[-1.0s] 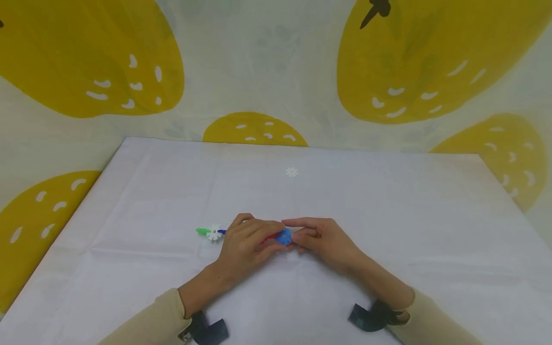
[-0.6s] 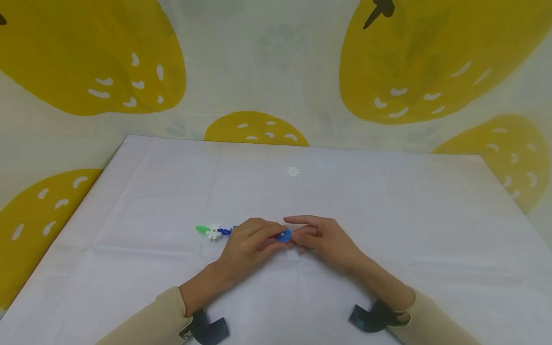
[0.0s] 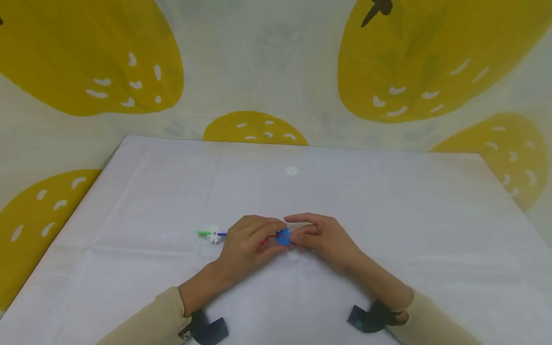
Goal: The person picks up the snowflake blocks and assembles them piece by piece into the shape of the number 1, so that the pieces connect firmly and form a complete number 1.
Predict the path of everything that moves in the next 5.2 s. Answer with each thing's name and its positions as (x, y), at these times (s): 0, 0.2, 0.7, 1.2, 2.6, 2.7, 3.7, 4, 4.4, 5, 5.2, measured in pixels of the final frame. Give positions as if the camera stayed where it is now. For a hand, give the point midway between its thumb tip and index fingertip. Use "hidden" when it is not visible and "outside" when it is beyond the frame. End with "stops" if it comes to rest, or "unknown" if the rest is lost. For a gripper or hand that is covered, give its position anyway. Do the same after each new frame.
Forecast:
white snowflake block: (292, 171) (292, 171) (292, 171) (292, 171) (294, 170) (294, 170) (303, 201) (301, 213) (304, 226) (299, 232) (299, 233)
right hand: (294, 229) (295, 228) (314, 190) (309, 165) (298, 170) (299, 170) (309, 198) (309, 211) (312, 224) (308, 233) (307, 235)

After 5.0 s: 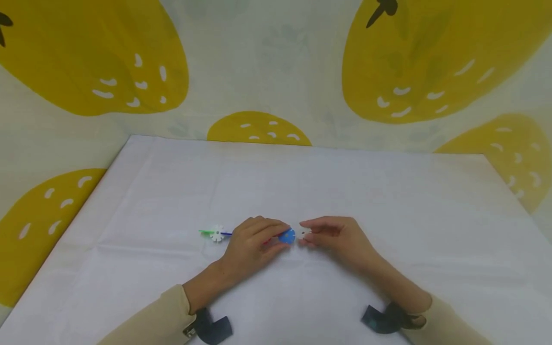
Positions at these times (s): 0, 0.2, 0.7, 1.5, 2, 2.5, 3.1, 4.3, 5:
multicolored snowflake block chain: (253, 235) (253, 235) (253, 234) (254, 238) (254, 238) (255, 239) (259, 233) (268, 225) (294, 209)
white snowflake block: (303, 232) (303, 233) (301, 237) (297, 243) (297, 243) (297, 245) (303, 230) (311, 219) (331, 187)
left hand: (294, 239) (294, 239) (294, 239) (295, 247) (297, 250) (297, 251) (280, 222) (241, 230) (266, 222)
right hand: (311, 234) (311, 235) (309, 238) (306, 246) (306, 247) (305, 248) (311, 235) (320, 222) (342, 184)

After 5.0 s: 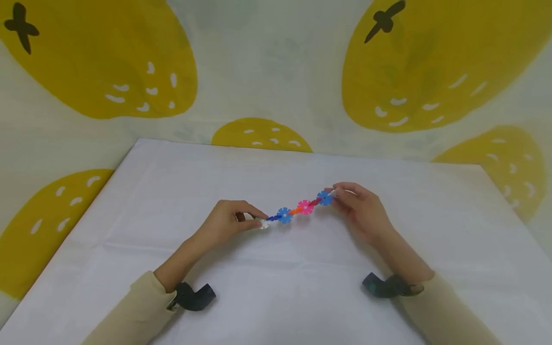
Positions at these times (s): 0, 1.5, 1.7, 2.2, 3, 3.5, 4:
white snowflake block: (331, 191) (308, 171) (304, 171) (301, 172) (301, 173) (299, 174) (298, 177)
left hand: (268, 223) (273, 228) (273, 229) (279, 233) (291, 234) (296, 238) (300, 240)
right hand: (342, 188) (312, 168) (307, 168) (304, 169) stops

